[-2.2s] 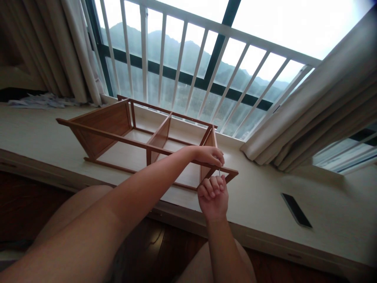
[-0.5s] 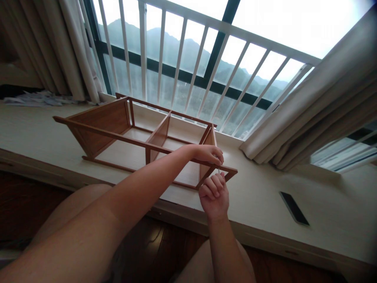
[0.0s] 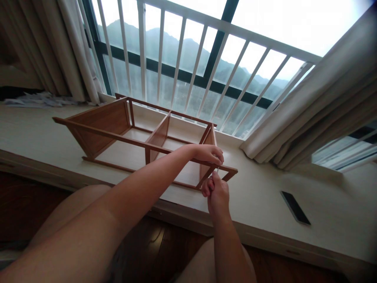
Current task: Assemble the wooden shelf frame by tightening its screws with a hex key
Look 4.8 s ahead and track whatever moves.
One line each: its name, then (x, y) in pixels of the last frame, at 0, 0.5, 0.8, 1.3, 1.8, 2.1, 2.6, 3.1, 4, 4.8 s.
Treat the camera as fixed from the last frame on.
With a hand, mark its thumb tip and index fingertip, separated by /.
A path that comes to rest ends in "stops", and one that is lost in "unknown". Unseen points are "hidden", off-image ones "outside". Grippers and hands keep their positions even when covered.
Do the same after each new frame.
right hand: (216, 172)/(214, 190) (215, 171)/(214, 188) (217, 170)/(216, 188) (225, 174)/(224, 190) (216, 171)/(215, 188) (216, 171)/(215, 189) (213, 172)/(214, 189) (218, 171)/(221, 189) (218, 172)/(219, 190) (214, 171)/(217, 188)

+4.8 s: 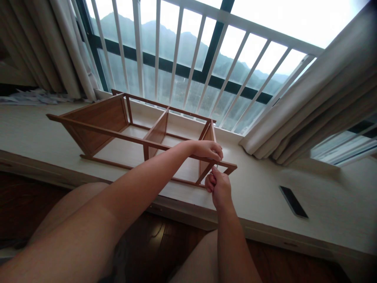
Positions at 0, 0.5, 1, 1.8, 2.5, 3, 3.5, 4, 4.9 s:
right hand: (213, 166)/(216, 184) (216, 167)/(213, 184) (222, 170)/(222, 186) (216, 167)/(213, 183) (215, 165)/(214, 180) (222, 167)/(222, 184) (220, 167)/(219, 185) (217, 165)/(217, 180) (218, 165)/(217, 182)

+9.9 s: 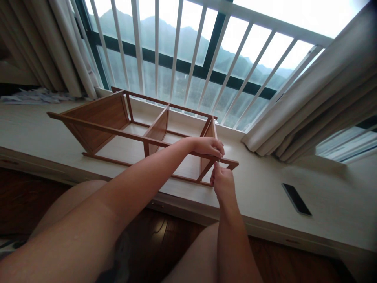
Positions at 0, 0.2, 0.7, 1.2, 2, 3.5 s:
small metal hex key: (219, 162) (218, 162) (219, 162) (222, 164) (219, 161) (198, 185)
right hand: (215, 161)/(215, 178) (214, 161)/(214, 177) (219, 161)/(223, 178) (226, 162)/(227, 177) (218, 165)/(216, 178) (196, 187)/(199, 202)

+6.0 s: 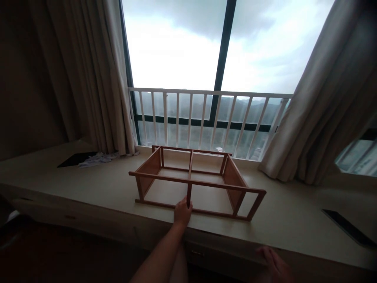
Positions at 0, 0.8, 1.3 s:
right hand: (261, 244)/(257, 248) (234, 213)/(233, 213) (235, 212)/(233, 212)

